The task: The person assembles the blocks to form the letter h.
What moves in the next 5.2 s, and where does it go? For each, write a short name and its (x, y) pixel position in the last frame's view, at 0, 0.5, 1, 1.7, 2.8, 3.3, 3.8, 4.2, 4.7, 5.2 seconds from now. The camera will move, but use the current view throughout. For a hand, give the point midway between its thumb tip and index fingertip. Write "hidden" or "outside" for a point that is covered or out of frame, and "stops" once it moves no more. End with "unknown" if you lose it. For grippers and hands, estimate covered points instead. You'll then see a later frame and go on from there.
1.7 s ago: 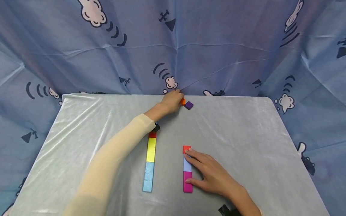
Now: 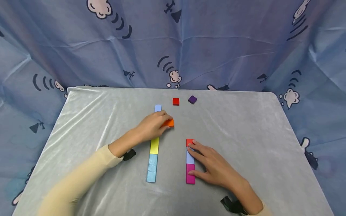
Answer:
orange rectangular block: (169, 123) (171, 127) (171, 131) (171, 133) (170, 132) stops
left hand: (177, 124) (178, 128) (179, 131) (178, 132) (177, 132) (179, 128) (180, 114) (183, 110) (184, 103) (186, 105)

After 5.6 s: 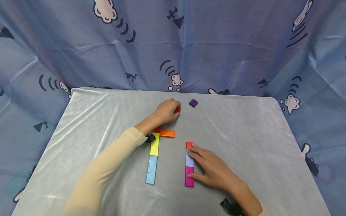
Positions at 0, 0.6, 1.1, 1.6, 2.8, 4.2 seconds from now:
small red square block: (177, 110) (179, 115) (179, 125) (179, 132) stops
left hand: (185, 112) (188, 115) (188, 125) (188, 132) (188, 135) (186, 134)

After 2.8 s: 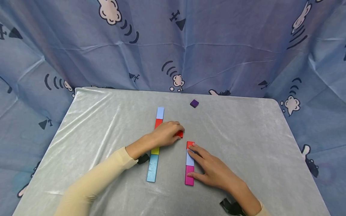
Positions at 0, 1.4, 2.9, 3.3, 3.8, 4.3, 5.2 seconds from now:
left hand: (188, 134) (187, 134) (187, 134) (187, 134) (191, 128) (198, 115) (206, 107)

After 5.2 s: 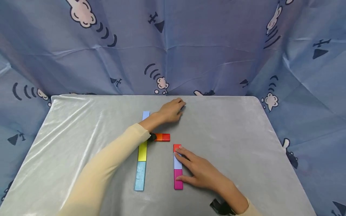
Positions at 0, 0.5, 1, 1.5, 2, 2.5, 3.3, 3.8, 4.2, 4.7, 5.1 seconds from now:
dark purple square block: (183, 106) (181, 112) (176, 117) (175, 119) (175, 123) (178, 132) (176, 138) stops
left hand: (191, 108) (186, 114) (182, 119) (181, 120) (181, 124) (184, 132) (183, 139) stops

